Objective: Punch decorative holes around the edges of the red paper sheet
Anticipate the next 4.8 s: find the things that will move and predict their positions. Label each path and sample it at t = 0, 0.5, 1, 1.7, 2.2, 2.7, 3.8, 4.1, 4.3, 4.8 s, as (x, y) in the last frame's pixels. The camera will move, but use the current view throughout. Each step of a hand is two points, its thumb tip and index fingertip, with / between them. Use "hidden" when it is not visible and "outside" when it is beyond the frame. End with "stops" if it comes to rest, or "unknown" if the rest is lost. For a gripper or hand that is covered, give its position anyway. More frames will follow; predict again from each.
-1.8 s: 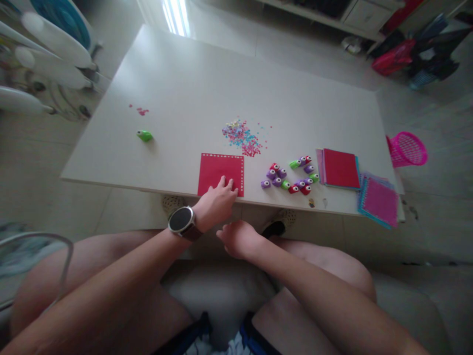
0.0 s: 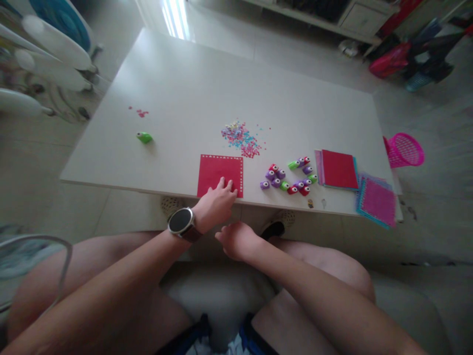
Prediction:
green craft punch: (285, 185) (285, 185) (284, 185) (284, 185) (279, 192) (273, 195) (252, 197) stops
left hand: (227, 207)/(237, 194) (227, 206)/(236, 194) (228, 207)/(238, 197) (225, 201)/(236, 197) (226, 198)/(233, 198) (226, 199)/(232, 198) (229, 196)/(233, 199) stops
right hand: (225, 244)/(224, 244) (225, 243)/(224, 242) (264, 186)/(268, 190) (289, 186)/(280, 185) (284, 192)/(279, 191) (275, 197)/(275, 197) (255, 198)/(252, 197) (253, 199)/(251, 198) stops

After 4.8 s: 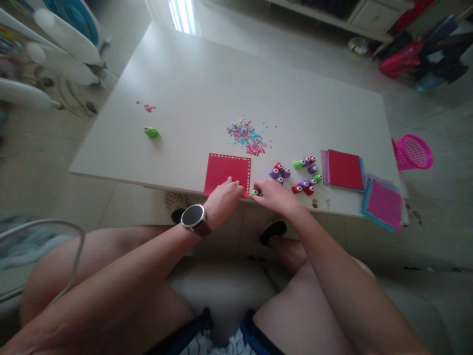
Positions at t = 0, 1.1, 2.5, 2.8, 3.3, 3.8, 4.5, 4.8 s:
green craft punch: (255, 193) (255, 192) (250, 191) (250, 192) (252, 193) (262, 189) (270, 184) (272, 185)
left hand: (235, 194)/(238, 198) (239, 195)/(241, 199) (232, 201)/(250, 191) (232, 201)/(252, 192) (232, 201)/(251, 193) (233, 201)/(242, 196) stops
right hand: (254, 195)/(255, 196) (258, 195)/(252, 193) (251, 190)/(255, 191) (254, 189)/(254, 192) (254, 191)/(257, 193) (264, 192)/(262, 185) (274, 183)/(265, 181) (268, 188)/(258, 191)

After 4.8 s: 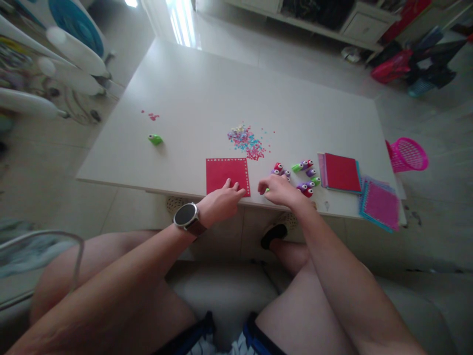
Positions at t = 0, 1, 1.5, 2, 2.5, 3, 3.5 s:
red paper sheet with punched edges: (228, 177) (225, 179) (225, 179) (224, 179) (224, 179) (224, 179) (221, 192)
red craft punch: (296, 192) (296, 192) (296, 192) (296, 192) (295, 192) (294, 192) (283, 196)
right hand: (268, 192)/(258, 195) (235, 237)/(228, 231) (232, 238)/(226, 233) (234, 237)/(230, 234) (277, 204)/(275, 204) (294, 194)/(291, 191) (287, 200)/(284, 196)

